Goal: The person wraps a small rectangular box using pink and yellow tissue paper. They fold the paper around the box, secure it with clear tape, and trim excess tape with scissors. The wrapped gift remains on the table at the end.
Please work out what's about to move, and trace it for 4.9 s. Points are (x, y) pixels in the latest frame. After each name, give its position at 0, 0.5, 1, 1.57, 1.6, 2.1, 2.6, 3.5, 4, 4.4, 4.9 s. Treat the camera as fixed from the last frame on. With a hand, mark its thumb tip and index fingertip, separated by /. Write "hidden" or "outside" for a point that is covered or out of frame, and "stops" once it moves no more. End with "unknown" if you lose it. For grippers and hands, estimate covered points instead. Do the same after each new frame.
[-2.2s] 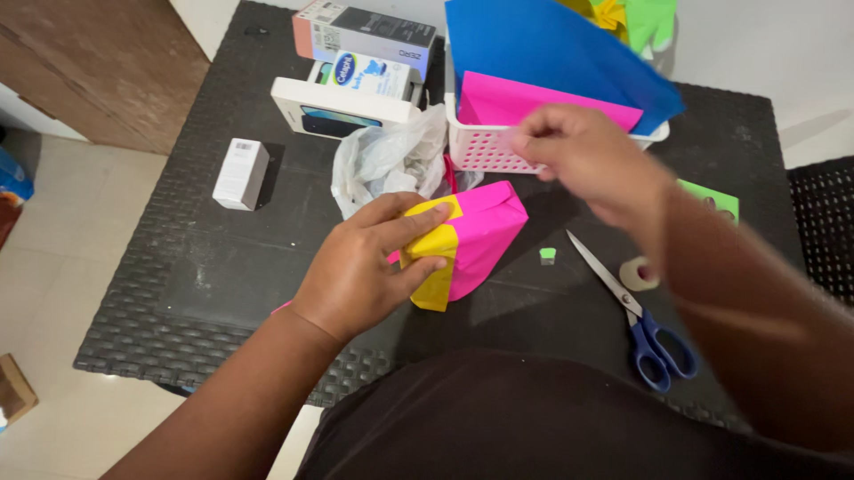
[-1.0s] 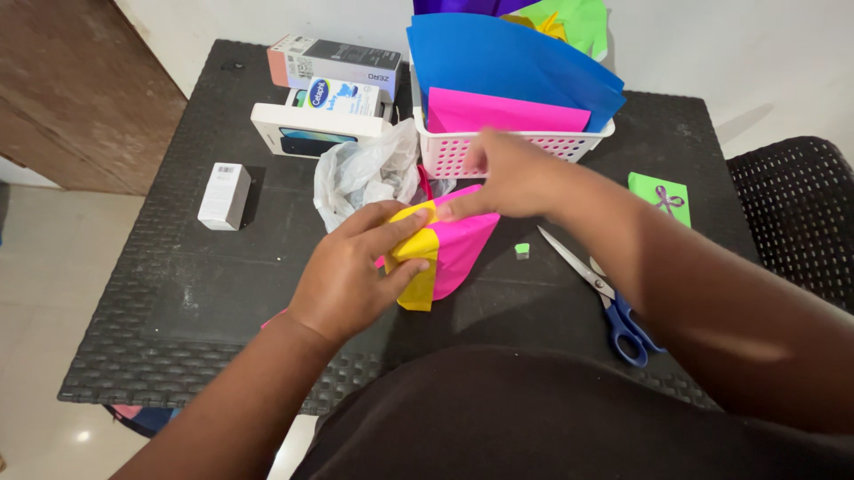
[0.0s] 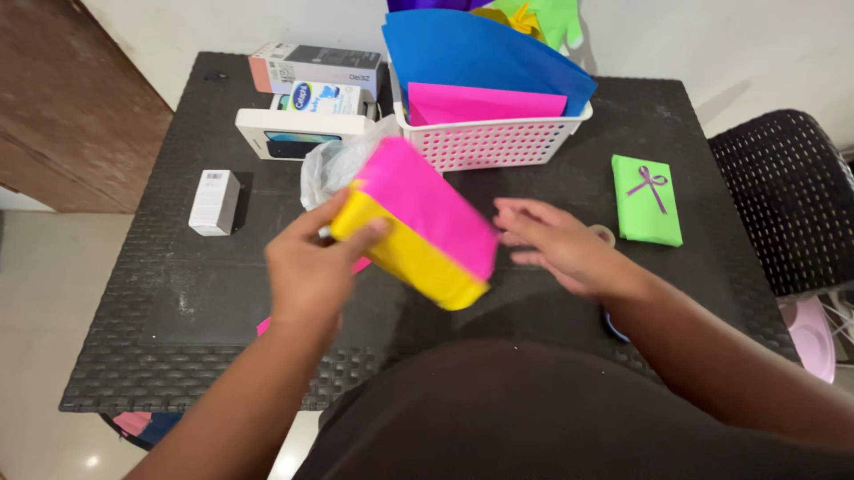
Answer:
box wrapped in pink and yellow paper: (416, 224) (491, 230) (521, 271) (505, 227) (504, 226) (511, 221) (460, 242) stops
roll of clear tape: (600, 237) hidden hidden hidden hidden hidden hidden (584, 205) (561, 190) (547, 228) (540, 214)
left hand: (379, 223)/(357, 192) (427, 262)/(402, 240) (487, 261)/(479, 231) (501, 262)/(484, 236) (503, 261)/(488, 237) (515, 265)/(491, 180) (420, 201)/(411, 214) (480, 181)/(466, 167) (551, 185)/(551, 169) (529, 203)/(525, 205) (512, 181)/(509, 183)
right hand: (510, 214)/(498, 207) (546, 236)/(543, 190) (550, 270)/(544, 216) (536, 247)/(542, 226) (535, 243)/(543, 220) (539, 235)/(558, 173) (566, 241)/(571, 222) (594, 203)/(597, 191) (570, 190)/(567, 171) (561, 219)/(549, 207) (553, 207)/(543, 225)

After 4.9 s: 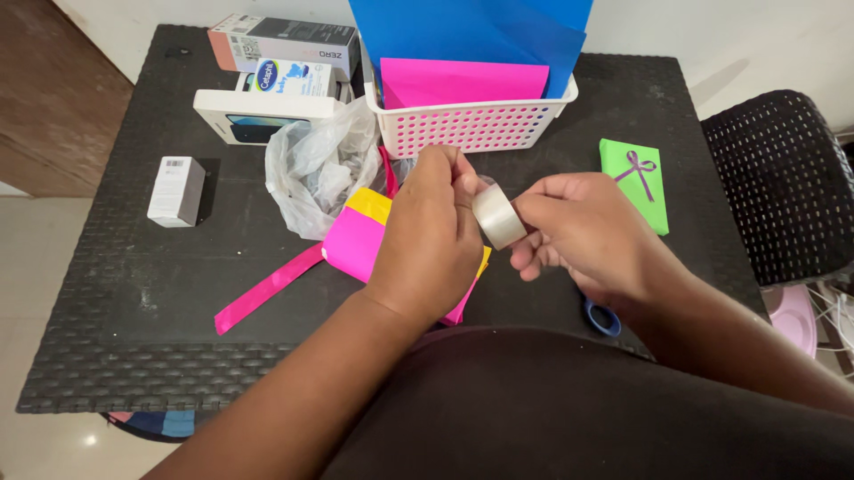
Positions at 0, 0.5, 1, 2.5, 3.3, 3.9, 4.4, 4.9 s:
roll of clear tape: (498, 216) (496, 222) (462, 220) (444, 246) (447, 226) (477, 232) (451, 211) (415, 194)
blue-handled scissors: (599, 311) (599, 311) (575, 261) (573, 249) (570, 243) (563, 264) stops
left hand: (466, 182)/(463, 183) (497, 213)/(448, 178) (477, 230)/(429, 177) (451, 268)/(444, 201) (447, 230)/(407, 162) (478, 236)/(450, 163) (452, 213)/(422, 148) (417, 188)/(384, 140)
right hand: (514, 206)/(506, 224) (516, 212)/(520, 239) (594, 304)/(614, 302) (626, 288)/(605, 262) (593, 276)/(596, 251) (463, 165)/(464, 171) (468, 142)/(460, 148) (447, 111)/(449, 123)

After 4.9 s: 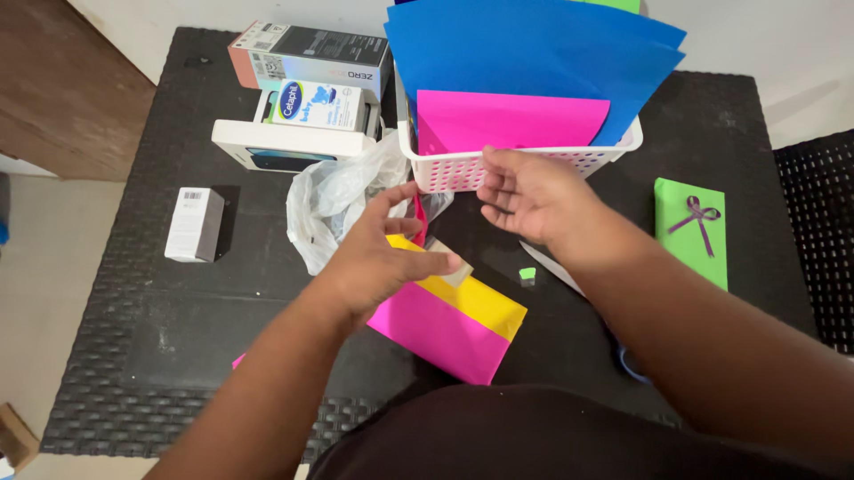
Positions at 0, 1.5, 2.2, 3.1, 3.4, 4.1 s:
roll of clear tape: (448, 264) (698, 412) (607, 405) (498, 321) (486, 317) (457, 312)
blue-handled scissors: (584, 296) (584, 296) hidden hidden (613, 286) (627, 285)
left hand: (452, 267)/(416, 191) (726, 437)/(667, 373) (577, 390)/(571, 387) (506, 350)/(467, 264) (493, 345)/(461, 267) (461, 340)/(446, 267)
right hand: (491, 151)/(491, 163) (730, 416)/(686, 343) (622, 367)/(589, 336) (549, 307)/(528, 308) (640, 360)/(639, 338) (684, 385)/(687, 368)

